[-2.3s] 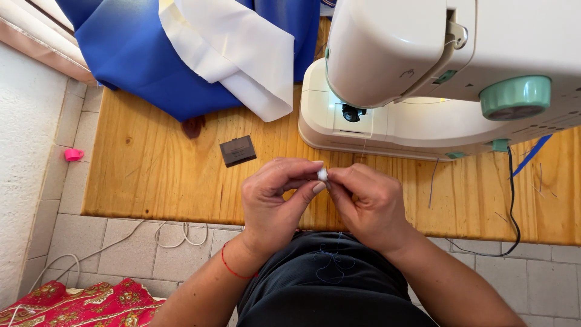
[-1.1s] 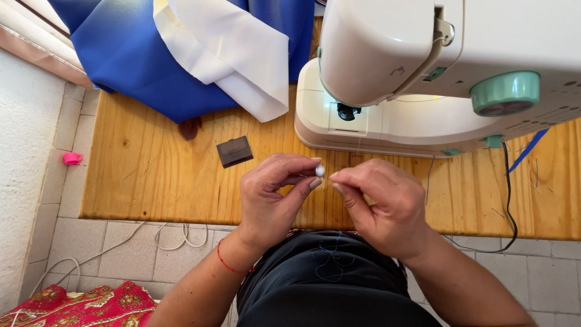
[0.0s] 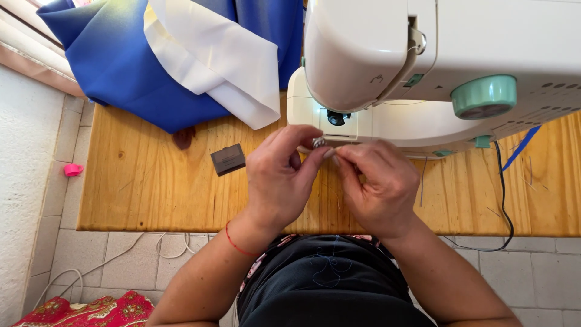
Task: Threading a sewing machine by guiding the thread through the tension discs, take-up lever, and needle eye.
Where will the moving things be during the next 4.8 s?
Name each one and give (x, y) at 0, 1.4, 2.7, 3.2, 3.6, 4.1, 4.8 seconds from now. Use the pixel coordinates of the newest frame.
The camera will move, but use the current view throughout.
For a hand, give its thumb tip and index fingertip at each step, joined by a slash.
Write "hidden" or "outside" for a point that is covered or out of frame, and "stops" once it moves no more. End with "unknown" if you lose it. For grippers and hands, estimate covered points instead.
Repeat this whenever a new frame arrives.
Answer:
small metal bobbin with white thread: (319, 142) (341, 118) stops
white sewing thread: (350, 147) (350, 147) (350, 147) (350, 147) (346, 153) (357, 138) (346, 133)
left hand: (329, 145)/(321, 134) (338, 130)/(334, 121) (324, 137)/(303, 93) (330, 141)/(309, 102) (351, 136)/(352, 124) (351, 145)/(355, 145) (339, 140)/(343, 140)
right hand: (339, 148)/(335, 154) (357, 122)/(358, 126) (425, 138)/(438, 131) (358, 148)/(377, 127) (346, 170)/(346, 167) (380, 135)/(379, 130) (359, 100)/(357, 119)

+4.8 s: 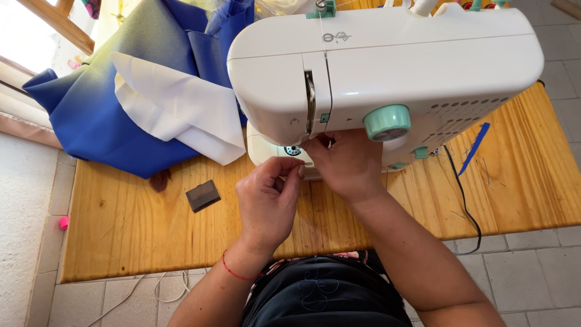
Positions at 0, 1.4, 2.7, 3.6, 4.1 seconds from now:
scissors with red and black handles: hidden hidden (477, 33) (474, 217) (392, 234)
white sewing thread: (304, 160) (297, 150) hidden hidden (309, 207)
left hand: (297, 167)/(300, 167) (286, 159)/(289, 159) (279, 239)/(274, 222) (322, 238)/(328, 230) (318, 250)/(319, 250)
right hand: (306, 131)/(309, 147) (295, 136)/(312, 142) (470, 46)/(464, 54) (474, 217)/(472, 192) (362, 234)/(349, 233)

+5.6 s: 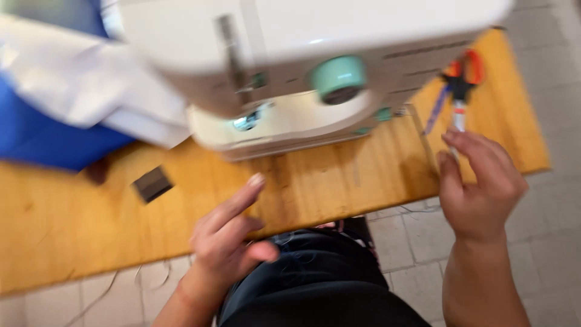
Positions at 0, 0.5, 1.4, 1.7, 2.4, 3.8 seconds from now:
scissors with red and black handles: (459, 104) (448, 110) stops
white sewing thread: hidden (247, 166) (261, 176) (254, 156) (235, 148) (255, 135)
left hand: (274, 258)/(258, 231) (268, 258)/(255, 219) (262, 182)/(262, 170) (243, 161)/(243, 163) (213, 156)/(216, 160) (238, 137)/(240, 140)
right hand: (445, 155)/(439, 143) (275, 196)/(277, 185) (261, 172)/(262, 181) (267, 137)/(269, 145) (283, 63)/(285, 63) (274, 134)/(270, 134)

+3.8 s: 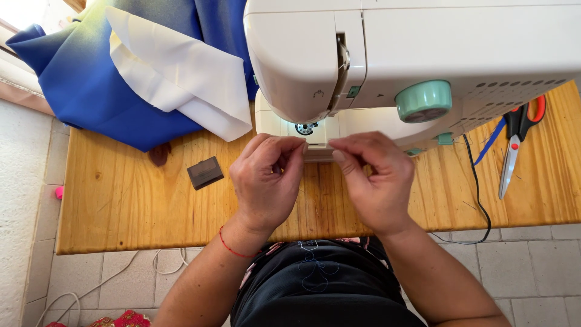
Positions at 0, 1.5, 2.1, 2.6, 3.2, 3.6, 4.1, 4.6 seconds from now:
white sewing thread: (317, 144) (312, 126) (312, 126) (312, 125) (313, 124) (314, 124) (317, 122) (320, 122)
left hand: (299, 143)/(302, 146) (308, 125)/(306, 122) (308, 127)/(307, 124) (307, 126)/(307, 123) (307, 126)/(307, 121) (306, 126)/(307, 122) (309, 126)/(306, 126) (312, 124)/(300, 133)
right hand: (335, 145)/(332, 144) (339, 138)/(309, 118) (340, 140)/(313, 121) (336, 137)/(312, 120) (336, 136)/(311, 118) (336, 134)/(310, 116) (337, 131)/(313, 117) (340, 129)/(330, 131)

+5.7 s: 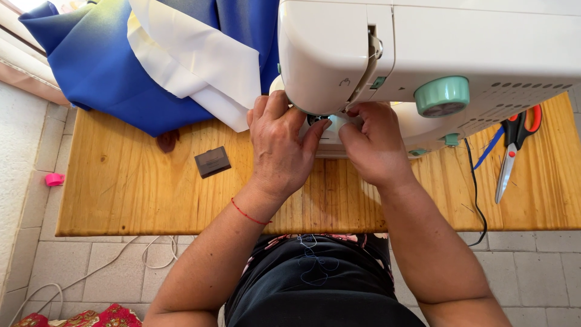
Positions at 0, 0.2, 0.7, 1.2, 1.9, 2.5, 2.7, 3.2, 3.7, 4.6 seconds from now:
left hand: (326, 118)/(311, 119) (325, 119)/(311, 120) (325, 119)/(311, 120) (328, 120)/(313, 124) (328, 121)/(312, 124) (278, 100)/(279, 102) (285, 94)/(289, 93) (305, 98)/(296, 109) stops
right hand: (352, 124)/(345, 118) (352, 124)/(343, 118) (355, 126)/(342, 121) (351, 125)/(338, 123) (352, 122)/(339, 121) (351, 126)/(346, 119) (352, 130)/(364, 129) (351, 130)/(359, 131) (352, 127)/(355, 129) (352, 124)/(348, 124)

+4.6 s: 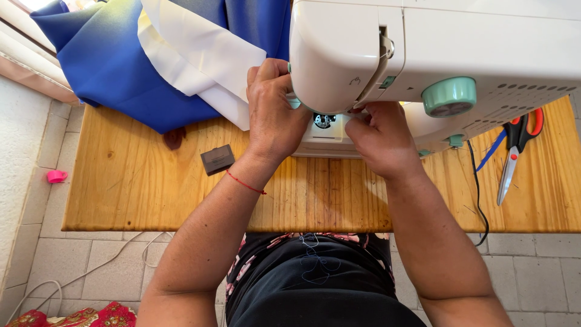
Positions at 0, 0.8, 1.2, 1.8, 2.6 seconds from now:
white sewing thread: (346, 112) (346, 112) (345, 112) (345, 112) (277, 71)
left hand: (308, 100)/(304, 107) (310, 103)/(308, 112) (316, 101)/(307, 112) (324, 101)/(309, 108) (250, 67)/(255, 73)

